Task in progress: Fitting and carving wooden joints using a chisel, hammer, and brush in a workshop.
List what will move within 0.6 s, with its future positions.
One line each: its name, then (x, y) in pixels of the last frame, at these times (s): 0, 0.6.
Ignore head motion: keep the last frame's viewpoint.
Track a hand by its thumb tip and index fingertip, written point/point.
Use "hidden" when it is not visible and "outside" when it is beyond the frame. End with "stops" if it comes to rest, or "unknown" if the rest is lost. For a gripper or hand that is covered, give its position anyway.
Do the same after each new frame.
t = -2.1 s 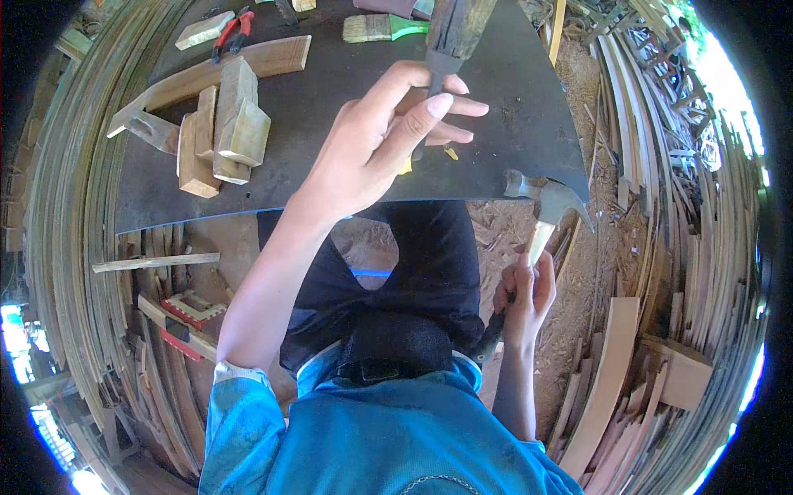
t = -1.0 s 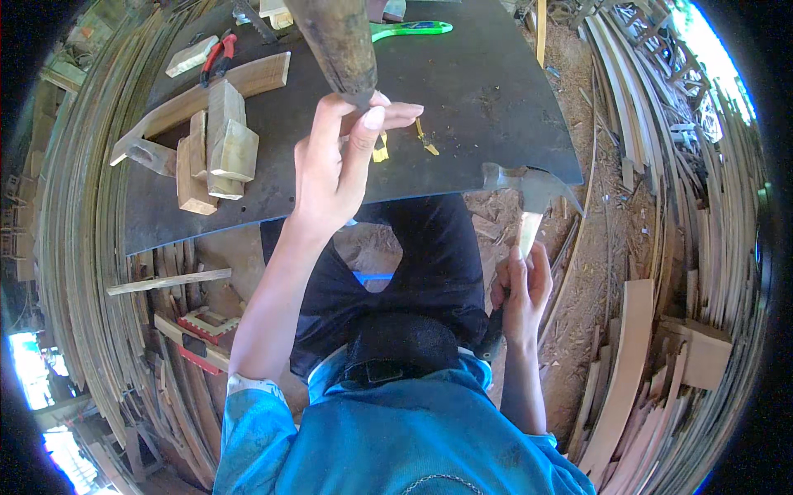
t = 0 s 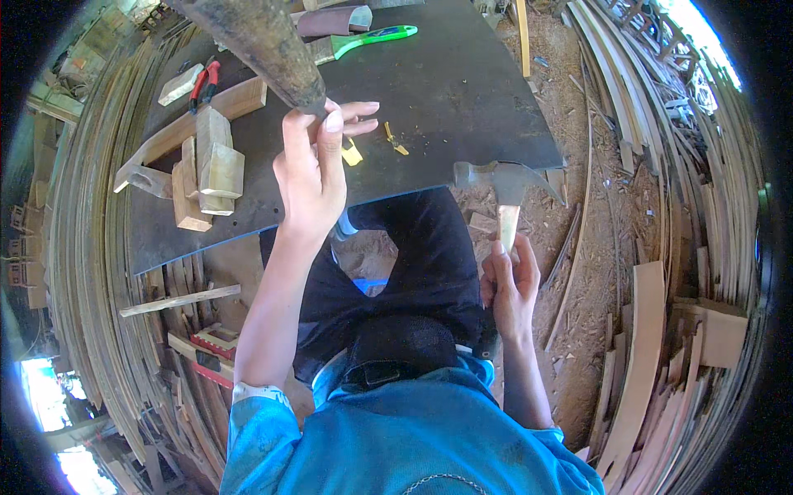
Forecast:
wood-handled chisel: (301, 89) (313, 72)
claw hammer: (506, 238) (648, 120)
right hand: (500, 243)/(491, 240) (637, 122)/(622, 80)

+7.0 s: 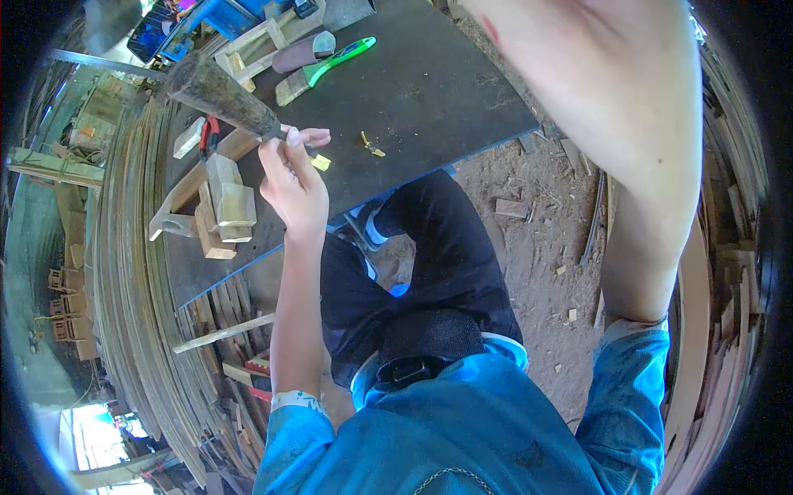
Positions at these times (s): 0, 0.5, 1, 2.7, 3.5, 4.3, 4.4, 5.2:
wood-handled chisel: (254, 116) (267, 111) (271, 112) (285, 107) (313, 97) (325, 105) (334, 102) (489, 134)
claw hammer: hidden outside hidden (381, 16) (457, 49) (441, 53) stops
left hand: (295, 134)/(290, 130) (302, 135)/(299, 133) (306, 132)/(300, 133) (315, 130)/(309, 128) (324, 134)/(319, 128) (354, 138)/(332, 117) (356, 139)/(333, 116) (328, 150)/(309, 125)

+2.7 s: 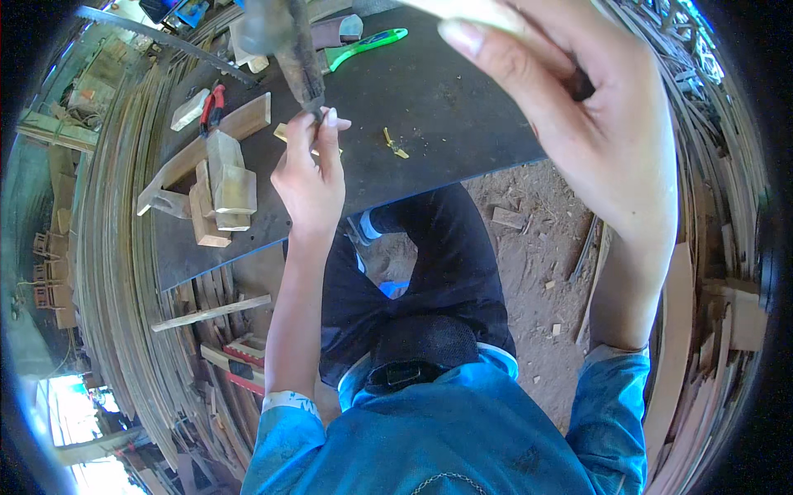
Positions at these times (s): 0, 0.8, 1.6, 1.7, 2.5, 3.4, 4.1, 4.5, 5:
wood-handled chisel: (307, 87) (339, 81) (361, 93) (373, 92) (522, 152) (468, 134) (501, 141) (561, 155) (649, 217)
claw hammer: (477, 12) (492, 55) (477, 57) stops
small yellow wood block: (297, 137) (297, 137) (297, 137) (297, 137) (327, 134) (325, 164) (320, 143) (324, 143) (493, 161)
left hand: (336, 117)/(330, 114) (346, 122)/(341, 115) (382, 133)/(362, 106) (384, 135)/(364, 105) (345, 140)/(328, 110) (322, 183)/(308, 156) (312, 156)/(300, 147) (326, 160)/(312, 149) (484, 187)/(469, 175)
right hand: (481, 68)/(453, 32) (481, 47)/(489, 43) (345, 50)/(322, 44) (363, 53)/(345, 45) (562, 133)/(549, 119) (501, 117)/(502, 105) (538, 132)/(539, 116) (609, 159)/(600, 138) (692, 244)/(681, 207)

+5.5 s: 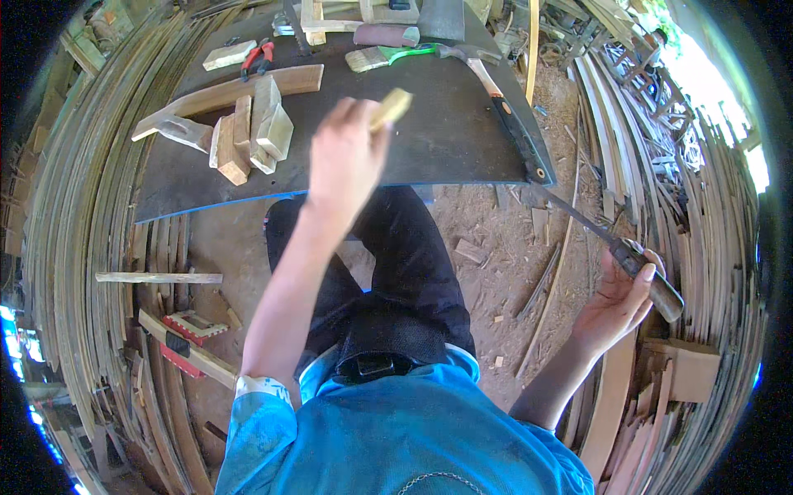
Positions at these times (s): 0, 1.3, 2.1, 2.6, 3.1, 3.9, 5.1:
wood-handled chisel: (616, 245) (602, 250) (553, 220) (510, 160) (481, 136) (472, 129) (464, 110)
small yellow wood block: (387, 111) (388, 129) (386, 132) (376, 133) (364, 131) stops
left hand: (395, 127)/(384, 117) (389, 146)/(375, 110) (410, 158)/(403, 116) (387, 154)/(377, 103) (475, 156)/(471, 105) (473, 146)/(455, 120) (472, 125)/(439, 119)
right hand: (652, 272)/(646, 248) (632, 274)/(633, 252) (581, 233)/(588, 212) (537, 166)/(543, 148) (515, 138)/(527, 127) (508, 127)/(519, 120) (496, 88)/(508, 87)

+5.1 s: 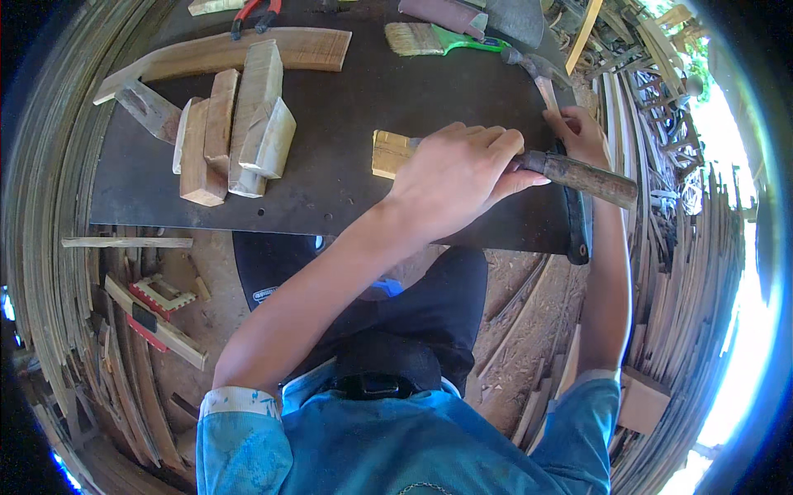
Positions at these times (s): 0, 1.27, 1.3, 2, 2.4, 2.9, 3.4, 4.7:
wood-handled chisel: (535, 162) (542, 162) (542, 161) (555, 162) (541, 134) (554, 154) (537, 150) (514, 143)
claw hammer: (559, 134) (560, 134) (560, 131) (545, 74) stops
long slotted wooden block: (149, 110) (149, 110) (149, 110) (149, 110) (149, 110) (143, 109) (726, 260) (606, 235)
left hand: (538, 185)/(500, 163) (536, 179)/(502, 160) (534, 179)/(501, 160) (548, 178)/(508, 155) (557, 158)/(522, 135) (551, 171)/(513, 152) (547, 174)/(507, 147) (522, 167)/(485, 149)
right hand: (551, 113)/(561, 114) (568, 201)/(581, 183) (566, 199)/(580, 180) (668, 145)/(667, 128) unknown

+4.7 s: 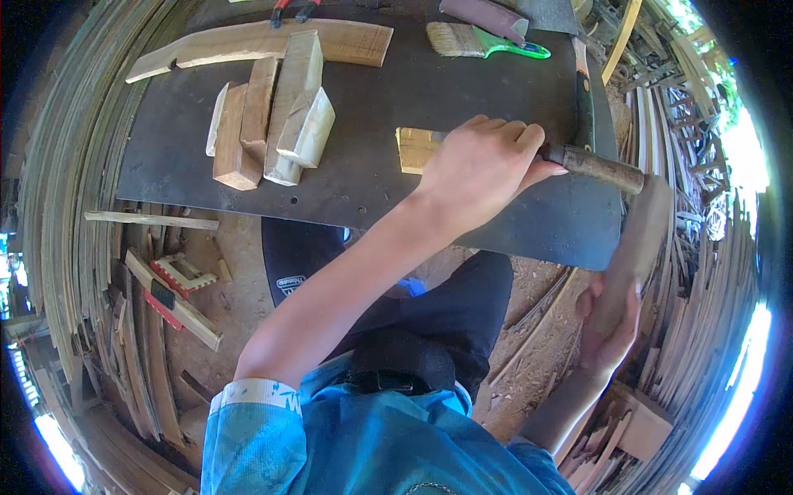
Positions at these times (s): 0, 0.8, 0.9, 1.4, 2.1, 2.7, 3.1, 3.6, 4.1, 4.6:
wood-handled chisel: (551, 152) (535, 136) (540, 136) (525, 125) (512, 110) (550, 173) (569, 164) (556, 153) (590, 195) (573, 186)
long slotted wooden block: (633, 254) (620, 241) (650, 251) (618, 227) (622, 234) (628, 275) (641, 295) (635, 296) (633, 311) (637, 303)
left hand: (558, 177)/(523, 156) (547, 157)/(517, 132) (549, 156)/(520, 128) (539, 147)/(522, 118) (527, 129)/(501, 104) (553, 190)/(542, 154) (576, 190)/(559, 157) (565, 170)/(545, 144) (592, 212)/(577, 178) (584, 212)/(568, 178)
right hand: (638, 281)/(617, 257) (639, 268)/(613, 244) (657, 268)/(635, 239) (639, 268)/(615, 238) (626, 257)/(607, 225) (618, 304)/(607, 268) (633, 315)/(623, 288) (627, 319)/(619, 288) (621, 322)/(615, 291) (637, 322)/(626, 295)

